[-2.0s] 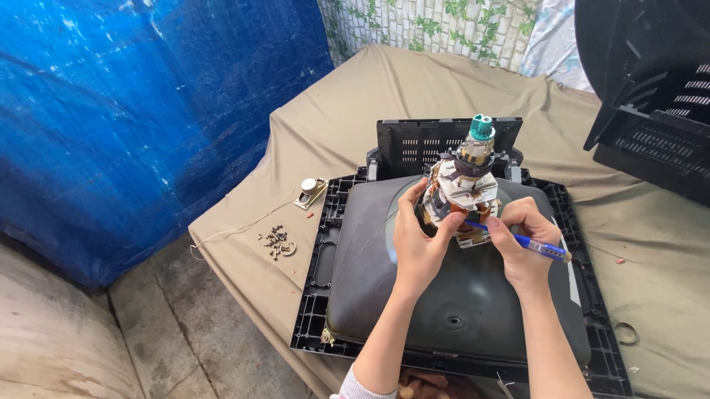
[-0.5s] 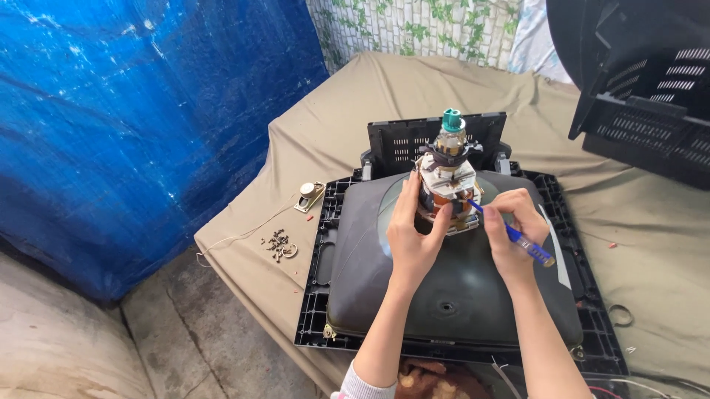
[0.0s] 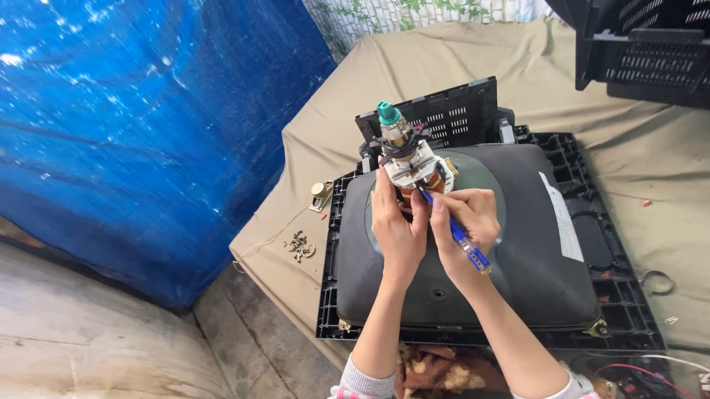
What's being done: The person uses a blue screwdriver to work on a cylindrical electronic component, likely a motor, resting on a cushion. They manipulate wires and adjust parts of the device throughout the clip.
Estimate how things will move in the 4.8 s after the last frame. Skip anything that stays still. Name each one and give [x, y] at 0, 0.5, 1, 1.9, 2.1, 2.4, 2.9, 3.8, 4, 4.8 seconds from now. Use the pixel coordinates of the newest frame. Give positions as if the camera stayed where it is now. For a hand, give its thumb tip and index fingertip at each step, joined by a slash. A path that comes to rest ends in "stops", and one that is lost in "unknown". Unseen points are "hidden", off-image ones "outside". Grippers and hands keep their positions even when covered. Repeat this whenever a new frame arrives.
blue screwdriver: [456, 231] [453, 233] [452, 231] [445, 242] [444, 243] [487, 236] [467, 248] [470, 170] [456, 169] [450, 176]
white deflection yoke with copper coils: [418, 177] [411, 177] [411, 177] [413, 184] [413, 184] [413, 184] [413, 184] [405, 185] [405, 184] [411, 184]
left hand: [418, 193]/[383, 164] [414, 194]/[385, 167] [414, 194]/[388, 166] [375, 203]/[360, 174] [377, 203]/[355, 175] [373, 207]/[350, 175] [364, 214]/[346, 191] [368, 208]/[363, 191] [368, 208]/[363, 190] [374, 205]/[372, 188]
right hand: [434, 198]/[427, 197] [432, 198]/[428, 203] [435, 200]/[430, 200] [435, 203]/[428, 217] [434, 205]/[425, 219] [474, 200]/[456, 216] [451, 213]/[441, 231] [430, 154]/[442, 140] [424, 159]/[428, 144] [469, 154]/[474, 159]

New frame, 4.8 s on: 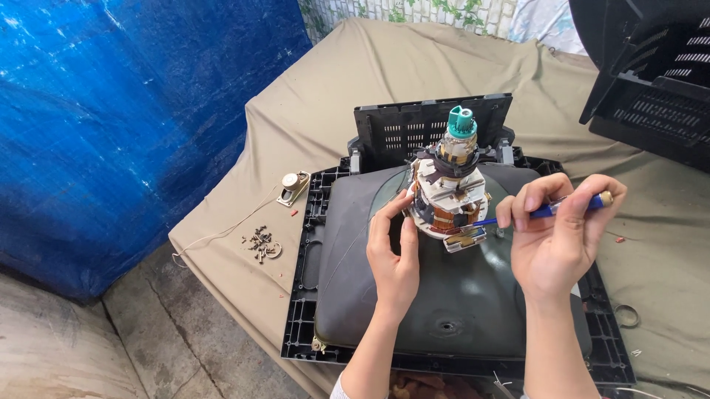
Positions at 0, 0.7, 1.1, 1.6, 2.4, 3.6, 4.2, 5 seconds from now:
blue screwdriver: [538, 212] [541, 232] [533, 226] [531, 229] [530, 230] [478, 275] [476, 264] [496, 252]
left hand: [411, 222]/[410, 199] [477, 251]/[415, 181] [475, 249]/[414, 181] [468, 247]/[408, 182] [468, 246]/[408, 183] [451, 249]/[393, 195] [453, 252]/[403, 198] [449, 257]/[403, 193]
right hand: [579, 192]/[579, 199] [586, 213]/[585, 219] [578, 207]/[576, 211] [558, 206]/[564, 214] [564, 206]/[564, 215] [515, 297]/[497, 324] [519, 259]/[494, 290] [562, 245]/[534, 275]

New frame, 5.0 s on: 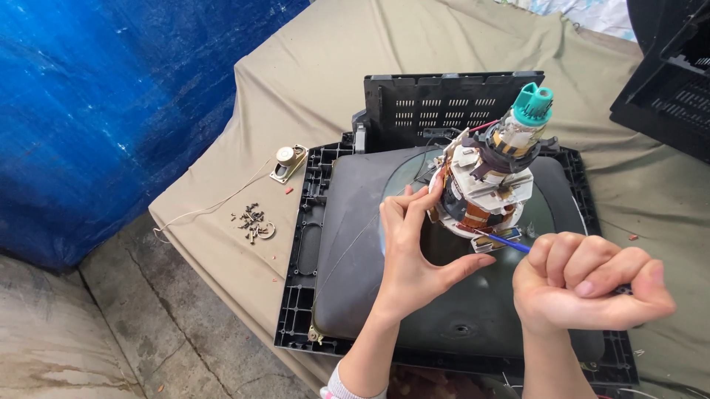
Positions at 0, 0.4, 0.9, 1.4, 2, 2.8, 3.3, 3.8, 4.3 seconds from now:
blue screwdriver: [555, 260] [501, 300] [465, 303] [543, 297] [545, 250] [538, 288] [522, 303] [479, 313] [582, 319]
left hand: [493, 261]/[441, 181] [482, 256]/[447, 183] [431, 246]/[449, 191] [423, 243]/[443, 194] [426, 247]/[439, 196] [422, 242]/[442, 194] [420, 244]/[441, 198] [414, 245]/[436, 199] [417, 236]/[436, 203]
right hand: [653, 262]/[601, 292] [528, 364]/[486, 347] [429, 334]/[444, 340] [610, 327]/[560, 343] [614, 237]/[585, 280] [601, 301]/[552, 332] [586, 351]/[527, 350] [460, 353]/[458, 354] [678, 364]/[606, 371]

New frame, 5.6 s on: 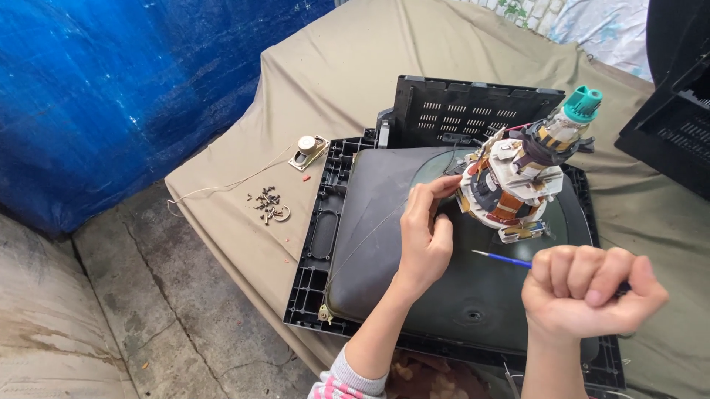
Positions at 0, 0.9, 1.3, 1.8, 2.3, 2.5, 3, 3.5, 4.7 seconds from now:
blue screwdriver: [549, 270] [574, 260] [577, 243] [601, 254] [601, 244] [587, 236] [607, 269] [559, 249] [598, 218]
left hand: [440, 224]/[457, 180] [441, 221]/[459, 180] [440, 222]/[458, 181] [446, 221]/[462, 182] [448, 222]/[461, 181] [448, 220]/[460, 180] [443, 222]/[457, 185] [456, 165]/[473, 148] [424, 188]/[458, 166]
right hand: [641, 260]/[601, 299] [680, 283]/[615, 298] [696, 251]/[622, 277] outside/[645, 288] outside/[654, 276] [686, 221]/[629, 261] [579, 241]/[600, 244] [496, 234]/[564, 205] [550, 215]/[565, 189]

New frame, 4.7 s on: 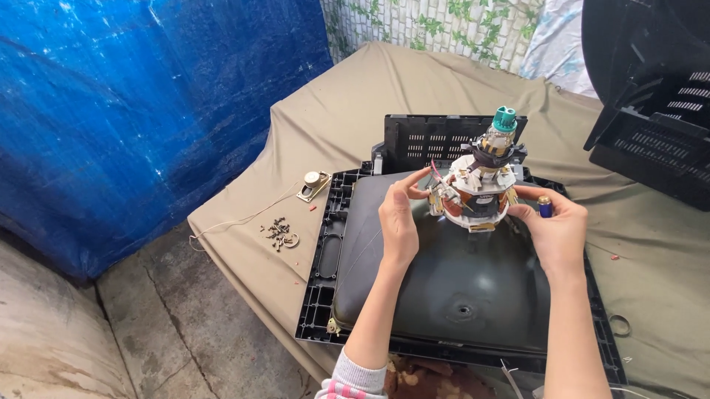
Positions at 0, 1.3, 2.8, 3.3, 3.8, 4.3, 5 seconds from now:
blue screwdriver: [545, 208] [541, 225] [526, 235] [522, 236] [530, 229] [562, 253] [500, 240]
left hand: [399, 189]/[426, 173] [415, 192]/[452, 179] [418, 187]/[456, 171] stops
right hand: [508, 210]/[517, 189] [622, 209]/[580, 241] [584, 226]/[549, 265] [580, 230]/[544, 269] [584, 208]/[561, 245] [548, 238]/[546, 242] [475, 223]/[483, 224]

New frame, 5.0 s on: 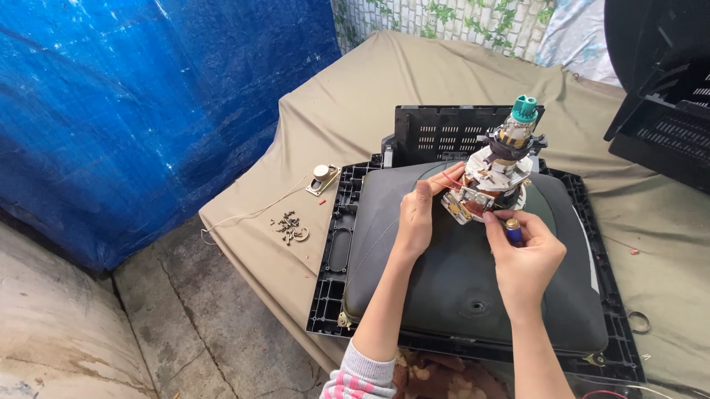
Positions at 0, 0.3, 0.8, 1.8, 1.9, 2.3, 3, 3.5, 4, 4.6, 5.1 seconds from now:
blue screwdriver: [514, 233] [522, 225] [509, 226] [544, 235] [546, 234] [547, 233] [542, 241] [525, 249] [521, 254] [535, 241] [536, 249]
left hand: [424, 178]/[467, 167] [431, 178]/[466, 167] [430, 176]/[463, 166] [434, 177]/[462, 173] [434, 178]/[463, 172] [436, 178]/[465, 171] [441, 178]/[466, 170] [440, 175]/[471, 169] [440, 176]/[472, 171] [446, 177]/[473, 174] [452, 179]/[468, 179]
right hand: [488, 216]/[496, 216] [491, 214]/[498, 215] [476, 220]/[485, 221] [600, 241]/[575, 245] [601, 236]/[575, 242] [622, 238]/[572, 245] [571, 228]/[540, 234] [556, 240]/[517, 238] [532, 248]/[499, 244] [563, 228]/[518, 233] [589, 243]/[535, 248]

